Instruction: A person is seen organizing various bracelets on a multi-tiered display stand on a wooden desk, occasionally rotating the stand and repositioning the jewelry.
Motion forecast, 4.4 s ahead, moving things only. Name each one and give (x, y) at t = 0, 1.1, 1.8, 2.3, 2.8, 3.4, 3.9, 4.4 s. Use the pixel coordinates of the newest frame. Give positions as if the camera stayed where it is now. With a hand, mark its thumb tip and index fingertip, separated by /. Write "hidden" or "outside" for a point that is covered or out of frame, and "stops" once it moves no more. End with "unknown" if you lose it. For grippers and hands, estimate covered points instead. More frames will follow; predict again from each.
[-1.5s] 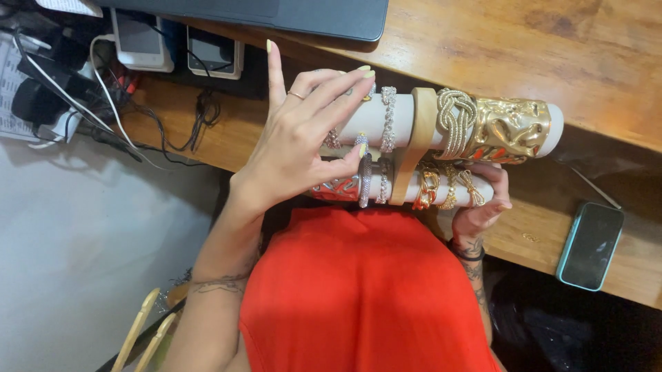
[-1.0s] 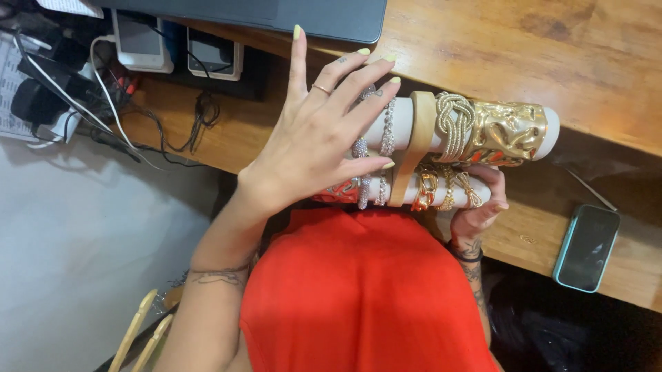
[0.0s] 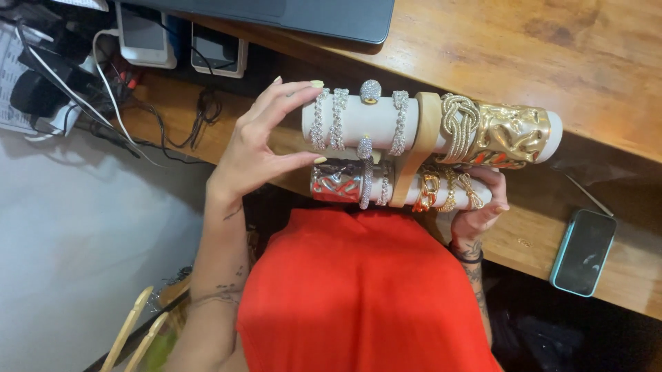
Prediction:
silver rhinestone bracelet: (320, 118) (317, 122) (318, 122) (319, 137) stops
left hand: (326, 157)/(318, 92) (328, 159)/(330, 91) (332, 157)/(331, 83) (356, 154)/(354, 100) (358, 150)/(349, 94) (355, 159)/(346, 110) (354, 159)/(347, 94) (349, 158)/(350, 90)
right hand: (505, 209)/(469, 172) (518, 214)/(473, 175) (506, 209)/(471, 173) stops

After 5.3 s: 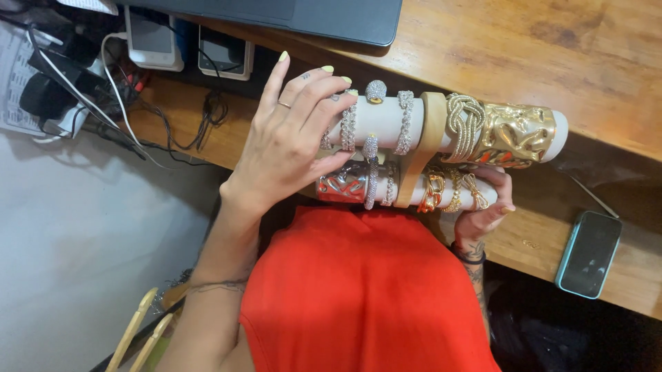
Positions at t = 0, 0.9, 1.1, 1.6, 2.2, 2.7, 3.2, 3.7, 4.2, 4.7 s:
thick pavé rhinestone bangle: (371, 143) (371, 143) (371, 143) (371, 143) (371, 143) (371, 143) (375, 138) (377, 132) (380, 125) (381, 127)
left hand: (350, 151)/(350, 100) (349, 156)/(351, 103) (349, 155)/(351, 101) (350, 155)/(353, 100) (350, 156)/(351, 101) (367, 163)/(362, 82) (376, 161)/(376, 83) (383, 156)/(374, 85) (386, 147)/(367, 100) (384, 151)/(379, 127)

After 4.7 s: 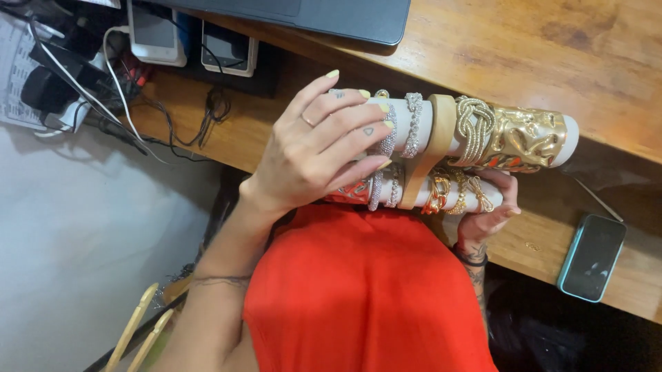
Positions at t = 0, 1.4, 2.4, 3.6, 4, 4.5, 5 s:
thick pavé rhinestone bangle: (389, 128) (385, 127) (377, 116) (383, 127) stops
left hand: (392, 153)/(387, 129) (383, 144)/(394, 87) (376, 152)/(374, 91) (404, 154)/(393, 100) (415, 127)/(422, 70) (408, 176)/(410, 95) (407, 165)/(400, 93)
right hand: (517, 213)/(481, 174) (507, 216)/(477, 182) (511, 210)/(478, 181) stops

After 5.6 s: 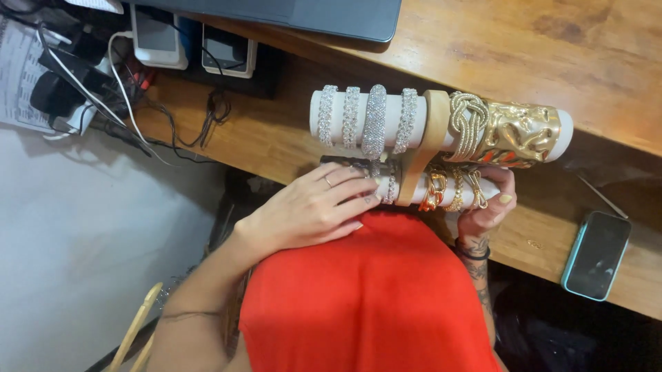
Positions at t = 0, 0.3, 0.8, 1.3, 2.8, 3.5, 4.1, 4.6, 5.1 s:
two-tier bracelet display stand: (426, 150) (429, 146) (431, 149) (428, 148) (433, 148) (434, 149) (432, 150) (412, 151) (416, 150)
thick pavé rhinestone bangle: (374, 121) (374, 121) (374, 121) (374, 121) (374, 121) (374, 121) (376, 112) (354, 104) (359, 109)
silver rhinestone bracelet: (327, 116) (327, 116) (327, 116) (327, 116) (327, 116) (327, 116) (330, 111) (311, 104) (316, 107)
silver rhinestone bracelet: (351, 118) (351, 118) (351, 118) (351, 118) (351, 118) (351, 118) (354, 112) (334, 106) (340, 109)
silver rhinestone bracelet: (407, 121) (407, 121) (407, 121) (407, 121) (407, 121) (407, 121) (411, 115) (388, 112) (394, 113)
wide hammered gold cuff: (520, 134) (520, 134) (520, 134) (520, 134) (520, 134) (520, 134) (525, 126) (500, 122) (502, 126)
thin rhinestone bangle: (374, 176) (373, 197) (375, 195) (377, 192) (378, 183) (378, 183) (377, 181) (362, 178) (365, 179)
gold bow bracelet: (477, 189) (477, 189) (477, 189) (477, 189) (477, 189) (477, 189) (481, 184) (463, 181) (466, 183)
left hand: (366, 221)/(374, 201) (391, 212)/(392, 170) (395, 204)/(397, 155) (396, 200)/(399, 155) (354, 209)/(363, 151) (350, 206)/(356, 161) (354, 190)/(354, 148) (339, 186)/(335, 149) (330, 161)/(338, 147)
right hand: (515, 199)/(478, 177) (520, 197)/(483, 175) (520, 200)/(483, 177) (521, 199)/(483, 176) (522, 196)/(485, 174) (523, 197)/(486, 175) (527, 193)/(485, 171) (514, 196)/(468, 172) (508, 187)/(471, 168)

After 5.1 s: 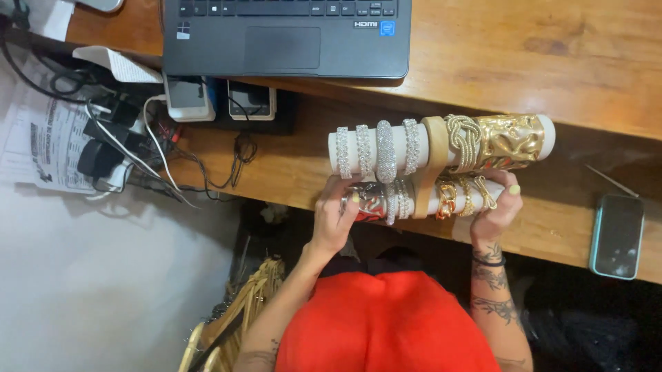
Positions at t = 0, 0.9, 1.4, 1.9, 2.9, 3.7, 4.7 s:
two-tier bracelet display stand: (431, 169) (400, 168) (415, 172) (419, 172) (406, 187) (402, 186) (400, 187)
thick pavé rhinestone bangle: (386, 151) (352, 150) (366, 158) (371, 159) (355, 175) stops
silver rhinestone bracelet: (343, 153) (309, 154) (323, 163) (327, 164) (311, 177) stops
silver rhinestone bracelet: (364, 151) (330, 152) (344, 160) (349, 161) (333, 174) (329, 174) (328, 175)
silver rhinestone bracelet: (412, 146) (378, 145) (392, 152) (398, 152) (382, 169) stops
wide hammered gold cuff: (509, 142) (475, 139) (497, 139) (498, 138) (485, 161) (478, 156) (477, 151)
thin rhinestone bangle: (391, 204) (370, 201) (384, 207) (387, 210) (374, 222) stops
gold bow bracelet: (485, 192) (467, 190) (481, 193) (484, 193) (471, 210) stops
left hand: (357, 194)/(361, 179) (339, 196)/(339, 180) (348, 206)/(350, 190) (351, 207)/(356, 194) (337, 219)/(343, 207) stops
right hand: (522, 187)/(483, 175) (530, 178)/(550, 129) (490, 166)/(514, 111) (494, 171)/(515, 113) (482, 192)/(493, 137) (476, 182)/(499, 147) (460, 200)/(483, 144)

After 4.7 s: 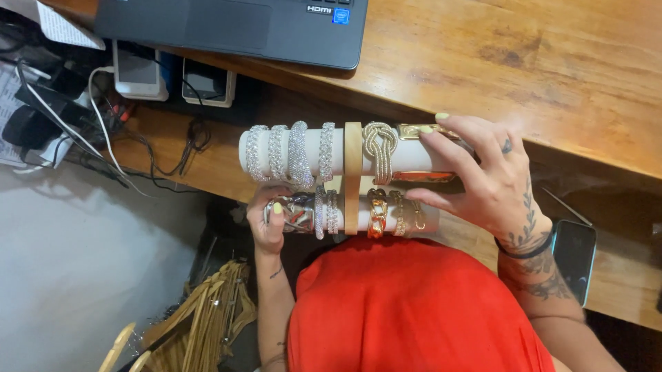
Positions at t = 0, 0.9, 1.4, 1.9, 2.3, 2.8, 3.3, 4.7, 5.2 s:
silver rhinestone bracelet: (254, 153) (254, 157) (253, 156) (253, 156) (253, 157) (253, 153) (256, 154) (249, 157) (246, 167)
silver rhinestone bracelet: (276, 152) (277, 155) (277, 154) (275, 154) (276, 155) (276, 152) (279, 153) (272, 154) (268, 163)
wide hammered gold cuff: (426, 145) (435, 157) (434, 152) (427, 155) (426, 155) (428, 150) (431, 151) (426, 145) (419, 134)
gold bow bracelet: (418, 215) (416, 213) (418, 213) (417, 210) (418, 213) (419, 207) (415, 213) (424, 210) (420, 202)
left hand: (280, 204)/(291, 196) (278, 206)/(291, 195) (279, 205)/(292, 196) (280, 206)/(292, 197) (280, 207)/(292, 198) (279, 205)/(293, 191) (279, 205)/(293, 192) (279, 209)/(291, 194) (283, 220)/(290, 201)
right hand: (402, 192)/(428, 132) (472, 137)/(448, 119) (406, 188)/(434, 154) (413, 183)/(412, 126) (414, 192)/(417, 128) (417, 240)/(422, 214) (405, 242)/(414, 200) (416, 225)/(422, 181) (408, 230)/(420, 182)

